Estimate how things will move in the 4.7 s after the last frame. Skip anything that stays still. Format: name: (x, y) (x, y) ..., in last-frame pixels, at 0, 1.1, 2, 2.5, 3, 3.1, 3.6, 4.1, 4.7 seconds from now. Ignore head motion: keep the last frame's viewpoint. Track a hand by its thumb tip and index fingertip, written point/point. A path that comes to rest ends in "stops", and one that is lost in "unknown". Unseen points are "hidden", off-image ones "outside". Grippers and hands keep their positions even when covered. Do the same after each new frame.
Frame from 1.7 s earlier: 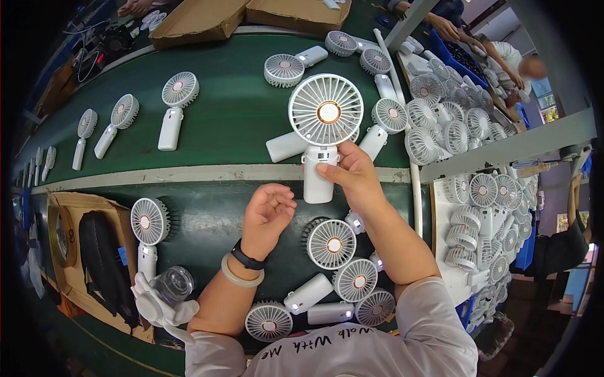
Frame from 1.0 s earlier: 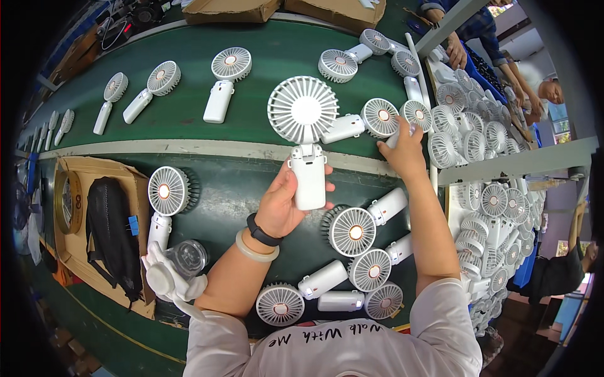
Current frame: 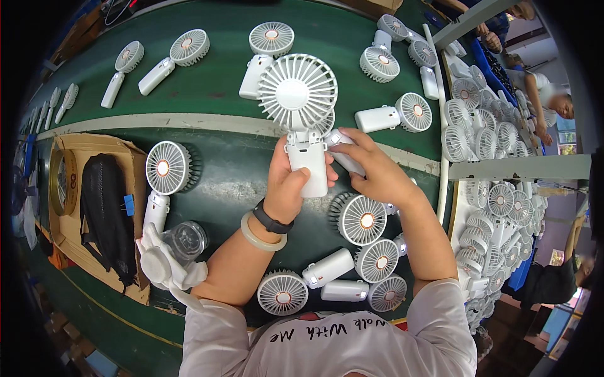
white handheld fan: (302, 123) (321, 126) (324, 124) (274, 124) (294, 130) (295, 127) (305, 144) (297, 139) (283, 141)
white handheld fan: (330, 139) (308, 152) (343, 160) (380, 133) (378, 134) (379, 132) (379, 130) (335, 123) (329, 134)
white handheld fan: (264, 56) (264, 56) (264, 56) (264, 56) (264, 56) (264, 56) (264, 56) (386, 79) (420, 140)
left hand: (307, 167)/(307, 135) (316, 180)/(319, 134) (295, 158)/(331, 134) (316, 155)/(294, 129) (314, 157)/(307, 134) (322, 163)/(311, 136) (297, 158)/(324, 128) (304, 164)/(312, 129) (266, 151)/(317, 134)
right hand: (357, 176)/(336, 149) (332, 187)/(339, 140) (348, 171)/(355, 145) (405, 150)/(368, 154) (365, 165)/(362, 140) (365, 163)/(362, 134) (363, 161)/(364, 131) (373, 98)/(390, 94) (426, 160)/(378, 146)

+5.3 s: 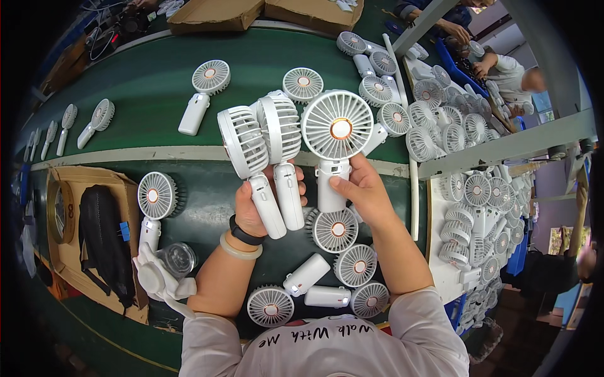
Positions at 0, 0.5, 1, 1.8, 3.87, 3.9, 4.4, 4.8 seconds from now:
white handheld fan: (253, 170) (251, 176) (248, 176) (250, 168) (242, 190) (242, 191) (353, 178) (387, 212)
white handheld fan: (283, 158) (283, 164) (280, 164) (284, 160) (270, 169) (270, 170) (386, 177) (414, 213)
white handheld fan: (335, 149) (333, 150) (306, 152) outside hidden hidden outside outside
white handheld fan: (295, 90) (295, 90) (295, 90) (295, 90) (302, 159) (302, 161) (426, 194) (454, 240)
left hand: (238, 181)/(291, 161) (239, 190)/(293, 167) (240, 189)/(277, 151) (241, 183)/(265, 188) (222, 197)/(271, 142) (222, 196)/(273, 142) (334, 235)/(309, 160) (371, 296)/(372, 215)
right hand: (330, 179)/(331, 147) (327, 179)/(329, 149) (300, 215)/(313, 167) (353, 23)/(345, 19) (312, 203)/(308, 166) (313, 203)/(308, 166) (432, 209)/(373, 189) (446, 241)/(402, 224)

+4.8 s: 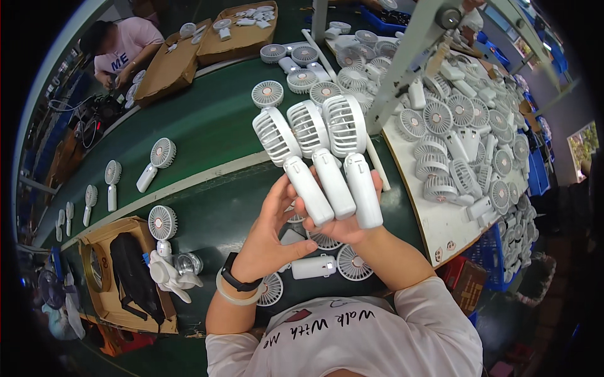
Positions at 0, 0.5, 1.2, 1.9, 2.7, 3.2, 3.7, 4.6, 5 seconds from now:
white handheld fan: (291, 164) (355, 156) hidden hidden hidden hidden hidden hidden hidden
white handheld fan: (320, 156) (380, 153) hidden hidden hidden hidden hidden hidden hidden
white handheld fan: (353, 158) (425, 160) (482, 70) (491, 60) hidden hidden hidden hidden hidden
white handheld fan: (268, 97) (268, 97) (266, 113) (263, 122) (252, 147) (268, 153) (256, 164) (257, 161) (252, 162)
white handheld fan: (297, 76) (297, 76) (297, 76) (297, 76) (297, 76) (317, 78) (274, 77) (284, 109) (284, 115)
left hand: (317, 245)/(289, 174) (335, 210)/(332, 172) (283, 133)/(277, 122) (245, 139)/(271, 129) (229, 166)/(243, 149) (221, 170)/(254, 154) (250, 170)/(246, 155) stops
right hand: (378, 170)/(311, 169) (423, 185)/(365, 167) (479, 74)/(478, 78) (483, 69)/(492, 72) (288, 97)/(288, 103) (285, 60)/(294, 52) (271, 92)/(260, 92) (289, 130)/(260, 123) (287, 120)/(259, 129)

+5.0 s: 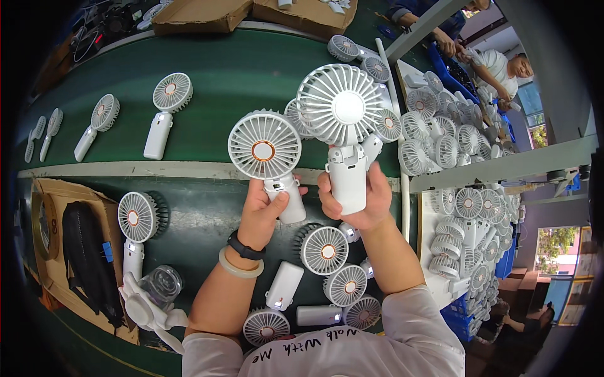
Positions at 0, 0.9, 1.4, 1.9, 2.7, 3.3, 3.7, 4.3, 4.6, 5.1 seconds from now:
white handheld fan: (272, 165) (270, 181) (266, 186) (249, 189) (267, 215) (318, 251) (326, 258) (329, 316) (333, 319) (411, 260)
white handheld fan: (343, 135) (330, 147) (287, 165) (275, 172) (285, 185) (324, 212) (333, 217) (321, 244) (320, 247) (392, 235)
white handheld fan: (294, 120) (294, 120) (327, 115) (366, 147) (361, 173) (392, 208) (405, 227) (423, 263) (431, 266) (460, 286)
left hand: (287, 193)/(281, 163) (290, 207)/(291, 172) (267, 213)/(289, 173) (234, 204)/(288, 177) (265, 237)/(312, 164) (312, 270)/(359, 212) (329, 282)/(363, 218) (362, 340)/(367, 256) (364, 349)/(373, 267) (391, 339)/(384, 256)
right hand: (375, 166)/(329, 154) (326, 177)/(325, 150) (302, 142)/(308, 122) (386, 162)/(340, 147) (345, 202)/(344, 171) (374, 232)/(373, 199) (361, 271)/(387, 216) (361, 333)/(384, 263) (379, 330)/(381, 258) (434, 316)/(398, 259)

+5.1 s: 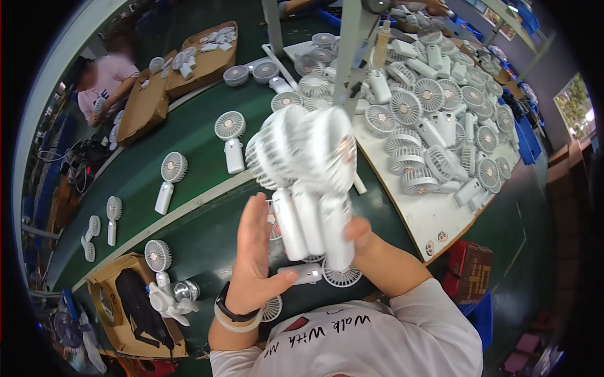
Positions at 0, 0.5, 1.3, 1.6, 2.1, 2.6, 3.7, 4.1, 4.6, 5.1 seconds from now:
white handheld fan: (278, 188) (312, 179) (352, 162) (381, 170) hidden hidden hidden hidden hidden hidden
white handheld fan: (302, 181) (338, 163) (382, 158) (405, 170) hidden hidden hidden hidden hidden hidden
white handheld fan: (333, 184) (370, 171) (409, 181) (427, 191) (500, 101) hidden (493, 86) hidden hidden hidden
white handheld fan: (171, 179) (171, 179) (171, 179) (171, 179) (171, 179) (171, 179) (219, 126) (185, 115) (129, 207) (141, 198)
left hand: (302, 267)/(263, 197) (330, 276)/(298, 214) (393, 244)/(388, 213) (402, 270)/(419, 251) (211, 232)/(203, 215) (183, 238)/(173, 227) (221, 174)/(209, 163) (198, 158)/(227, 152) (226, 202)/(225, 177) (226, 209)/(229, 188)
right hand: (347, 231)/(292, 195) (396, 192)/(328, 176) (406, 215)/(347, 178) (421, 242)/(374, 192) (493, 108)/(490, 108) (502, 91)/(496, 91) (496, 91)/(498, 92) (514, 87)/(515, 90) (533, 79)/(526, 69) (234, 207)/(244, 203)

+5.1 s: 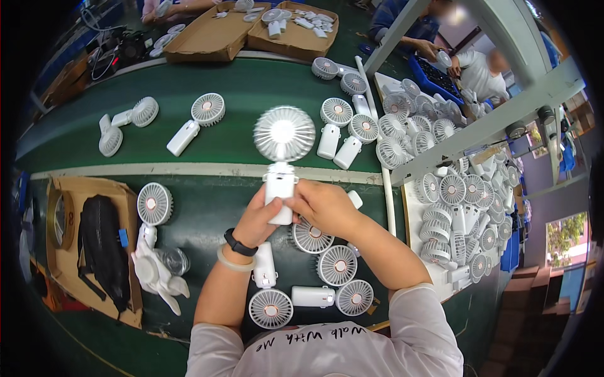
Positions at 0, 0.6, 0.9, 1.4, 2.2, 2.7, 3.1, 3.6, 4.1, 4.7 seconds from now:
white handheld fan: (333, 124) (332, 121) (312, 123) (299, 131) (316, 129) (327, 133) (328, 134) (313, 145) (308, 148) (273, 155)
white handheld fan: (282, 160) (285, 166) (276, 166) (270, 166) (268, 166) (268, 163) (264, 161) (246, 158) stops
left hand: (283, 200)/(288, 179) (280, 201)/(278, 180) (275, 197)/(272, 182) (269, 193)/(264, 177) (278, 192)/(272, 176) (277, 191)/(270, 170) (273, 187)/(268, 171) (281, 201)/(273, 178) (277, 202)/(272, 169) (274, 200)/(273, 167)
right hand: (292, 203)/(300, 203) (322, 147)/(325, 132) (309, 161)/(311, 146) (306, 163)/(315, 137) (330, 155)/(309, 136) (350, 148)/(315, 140) (347, 146)/(316, 143) (308, 169)/(307, 150) (305, 172)/(303, 153) (299, 194)/(293, 169)

